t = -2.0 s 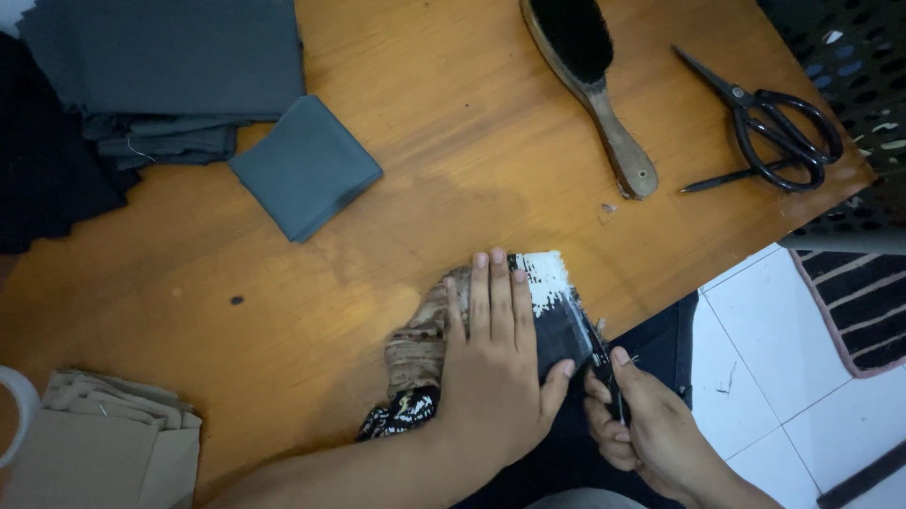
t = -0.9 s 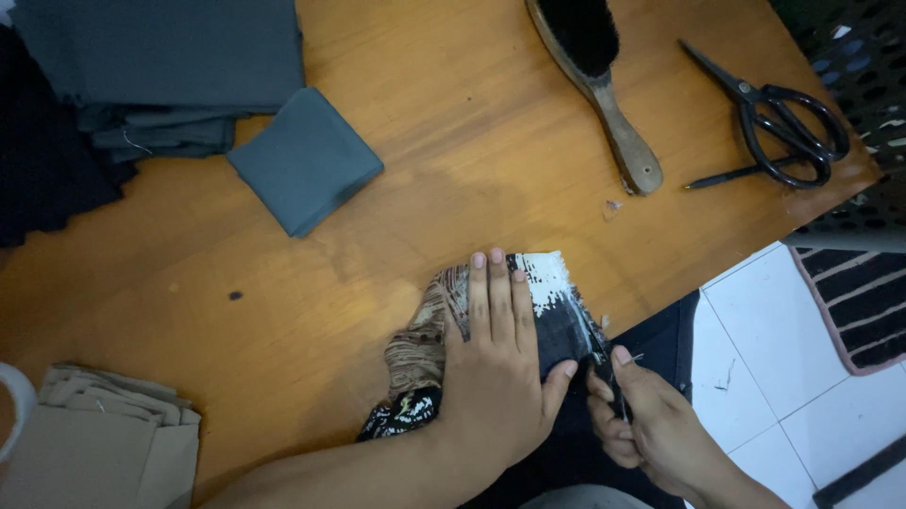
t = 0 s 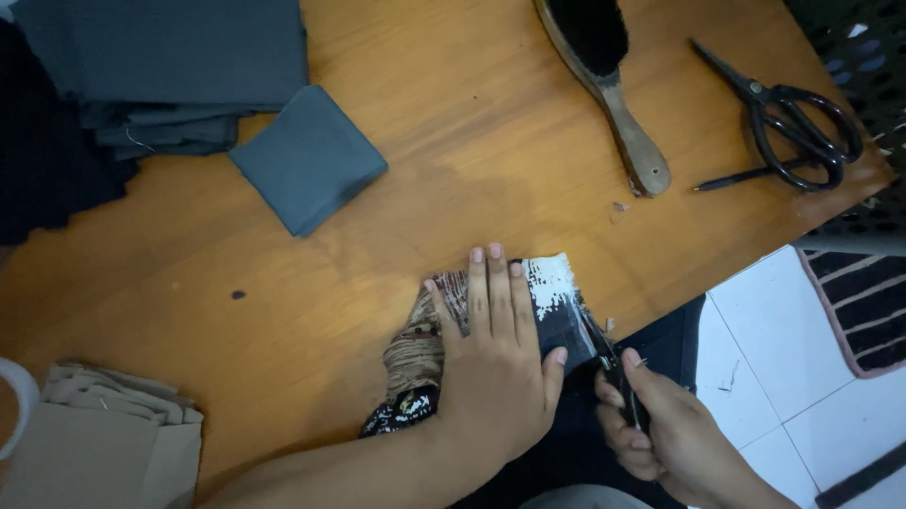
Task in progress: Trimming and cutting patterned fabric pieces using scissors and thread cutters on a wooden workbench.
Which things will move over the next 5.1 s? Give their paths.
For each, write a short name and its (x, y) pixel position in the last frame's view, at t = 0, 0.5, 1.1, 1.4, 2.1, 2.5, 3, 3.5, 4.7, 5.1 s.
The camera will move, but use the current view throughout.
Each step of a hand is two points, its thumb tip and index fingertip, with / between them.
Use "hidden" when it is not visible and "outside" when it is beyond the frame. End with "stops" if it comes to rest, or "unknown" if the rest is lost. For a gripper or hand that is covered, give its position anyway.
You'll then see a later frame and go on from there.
patterned fabric piece: (549, 328) (471, 340) (466, 340) (464, 341) (529, 369) (498, 381) (491, 359) (501, 349) (504, 341) (510, 352)
black thread snips: (613, 368) (610, 367) (616, 378) (613, 382) (626, 358) (717, 295) (861, 58) (802, 106) (562, 266) (587, 244)
thin frayed fabric strip: hidden hidden hidden hidden hidden (642, 257) (656, 133) (644, 171) (671, 194) (671, 194)
left hand: (566, 348)/(521, 262) (547, 331)/(550, 355) (551, 332)/(552, 352) (545, 332)/(548, 355) (534, 293)/(536, 267) (522, 254)/(505, 265) (484, 214)/(486, 218) (484, 210)/(457, 255) (506, 234)/(506, 230) (486, 227)/(466, 270)
right hand: (627, 344)/(615, 408) (630, 344)/(614, 408) (630, 355)/(614, 414) (626, 360)/(611, 416) (644, 337)/(623, 396) (732, 272)/(703, 317) (814, 74)/(827, 119) (822, 126)/(781, 140) (565, 258)/(563, 306) (556, 253)/(542, 263)

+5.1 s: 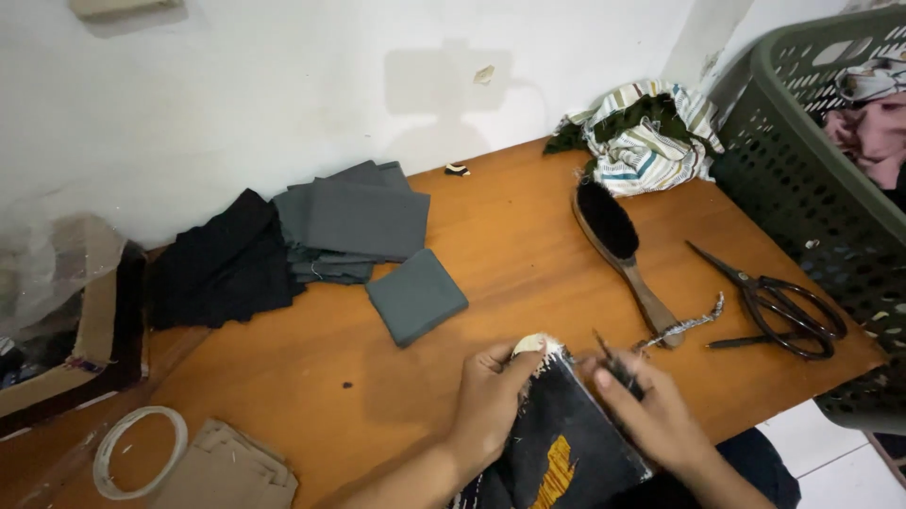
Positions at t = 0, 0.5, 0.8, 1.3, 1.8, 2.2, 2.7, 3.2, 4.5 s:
patterned fabric piece: (559, 445) (558, 418) (537, 386) (539, 389) (537, 395) stops
black thread snips: (617, 370) (571, 262) (534, 234) (542, 250) (545, 249) (570, 270) (523, 292) (523, 294) (509, 295)
thin frayed fabric strip: (672, 331) (531, 299) (503, 266) (507, 280) (506, 283) (558, 294) (498, 290) hidden hidden
left hand: (543, 347)/(528, 375) (485, 314)/(482, 345) (455, 300)/(466, 289) (446, 292)/(443, 292) (455, 291)/(439, 311) (492, 300)/(445, 290) (489, 297)/(464, 291) (492, 299)/(466, 296) (501, 306)/(468, 309)
right hand: (594, 374)/(584, 384) (541, 283)/(546, 286) (513, 254)/(524, 259) (523, 276)/(529, 274) (525, 274)/(528, 272) (564, 255)/(565, 300) (520, 294)/(554, 311) (516, 297)/(534, 318) (508, 299)/(536, 320)

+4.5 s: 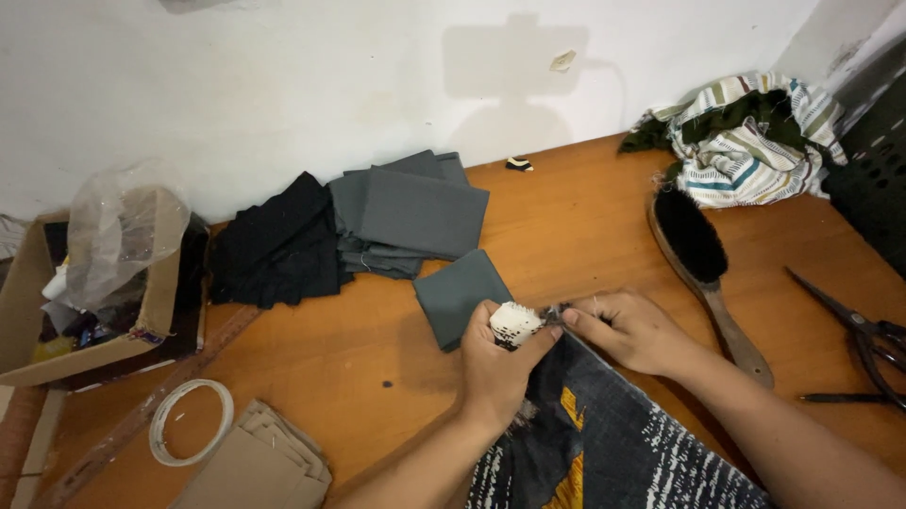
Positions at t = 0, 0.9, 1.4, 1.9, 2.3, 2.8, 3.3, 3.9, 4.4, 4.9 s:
black thread snips: (566, 312) (611, 281) (570, 305) (562, 309) (560, 312) (560, 315) (565, 304) (599, 303) (600, 306) (611, 281)
thin frayed fabric strip: hidden (561, 305) (598, 319) (640, 335) (677, 349) stops
left hand: (557, 327)/(520, 325) (567, 333)/(526, 334) (554, 323)/(516, 324) (566, 335)/(519, 336) (570, 336)/(525, 336) (572, 338)/(527, 336) (568, 333)/(531, 326) (584, 345)/(541, 334) (590, 346)/(549, 344) (531, 313)/(537, 326)
right hand: (565, 317)/(594, 343) (585, 284)/(587, 295) (579, 303)/(607, 334) (567, 310)/(548, 327) (565, 309)/(561, 335) (564, 307)/(598, 345) (576, 291)/(604, 335) (562, 322)/(562, 328) (562, 327)/(560, 325) (581, 289)/(569, 282)

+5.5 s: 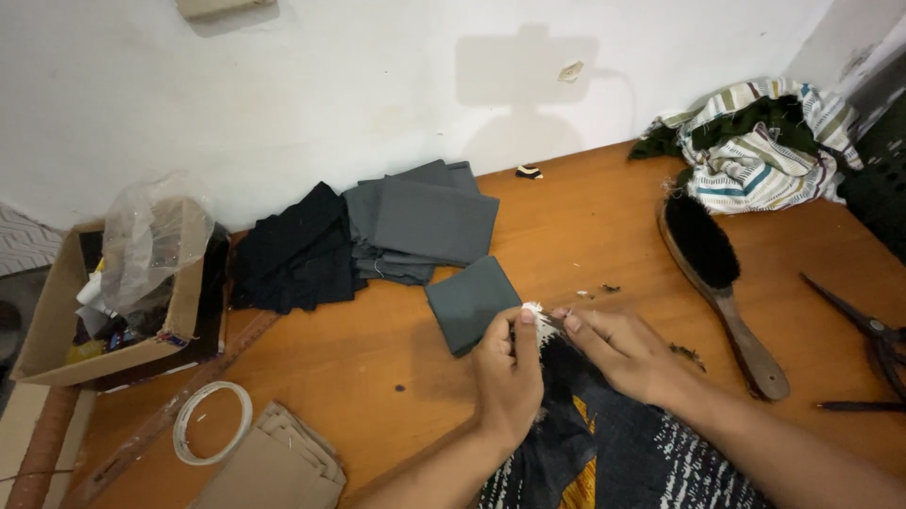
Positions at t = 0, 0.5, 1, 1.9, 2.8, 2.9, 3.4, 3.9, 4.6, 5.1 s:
black thread snips: (562, 324) (562, 323) (567, 320) (570, 321) (568, 318) (574, 315) (599, 317) (607, 304) (559, 313) (557, 316)
left hand: (525, 314)/(542, 325) (529, 316)/(543, 323) (540, 320)/(555, 329) (538, 317)/(551, 339) (549, 321)/(564, 341) (549, 321)/(562, 344) (553, 320)/(563, 323) (551, 323)/(553, 321) (537, 316)/(527, 319) (538, 314)/(529, 320)
right hand: (569, 322)/(547, 314) (570, 319)/(563, 341) (573, 313)/(590, 351) (576, 313)/(597, 348) (577, 311)/(605, 349) (580, 309)/(603, 348) (568, 328)/(559, 326) (586, 306)/(578, 330) (570, 314)/(554, 329) (567, 318)/(550, 330)

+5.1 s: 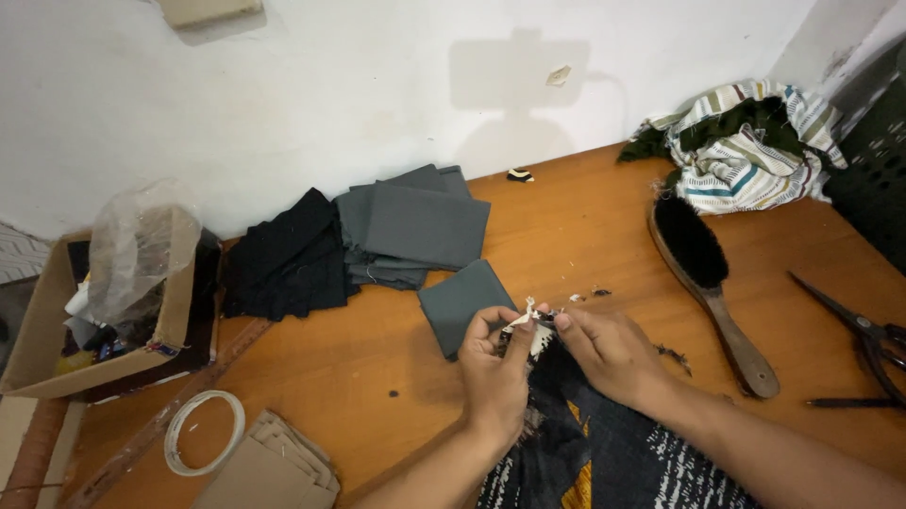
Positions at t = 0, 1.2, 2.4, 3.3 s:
left hand: (529, 317)/(521, 322) (528, 316)/(519, 328) (529, 318)/(540, 322) (541, 321)/(551, 332)
right hand: (559, 319)/(543, 331) (560, 315)/(558, 346) (564, 309)/(598, 346) (571, 302)/(551, 334)

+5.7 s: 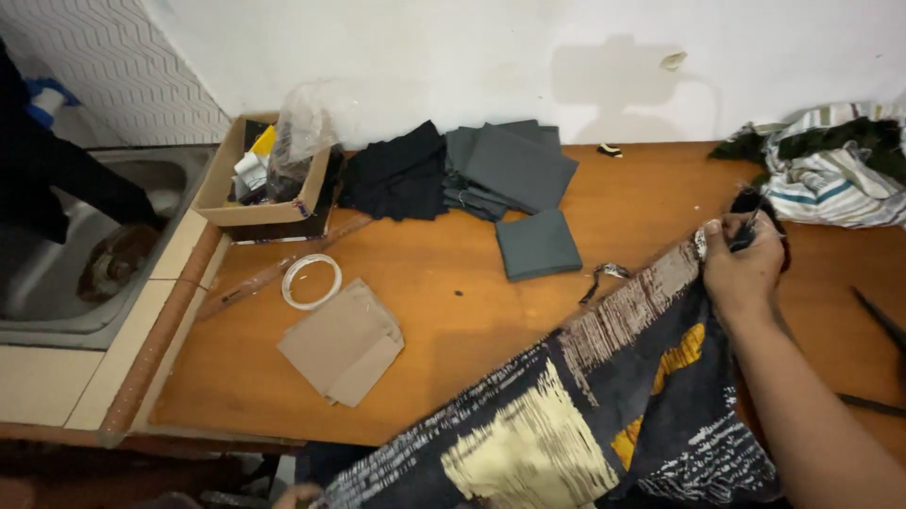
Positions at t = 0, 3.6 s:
black thread snips: (743, 233) (791, 462)
right hand: (719, 222)/(731, 236) (785, 446)/(801, 454)

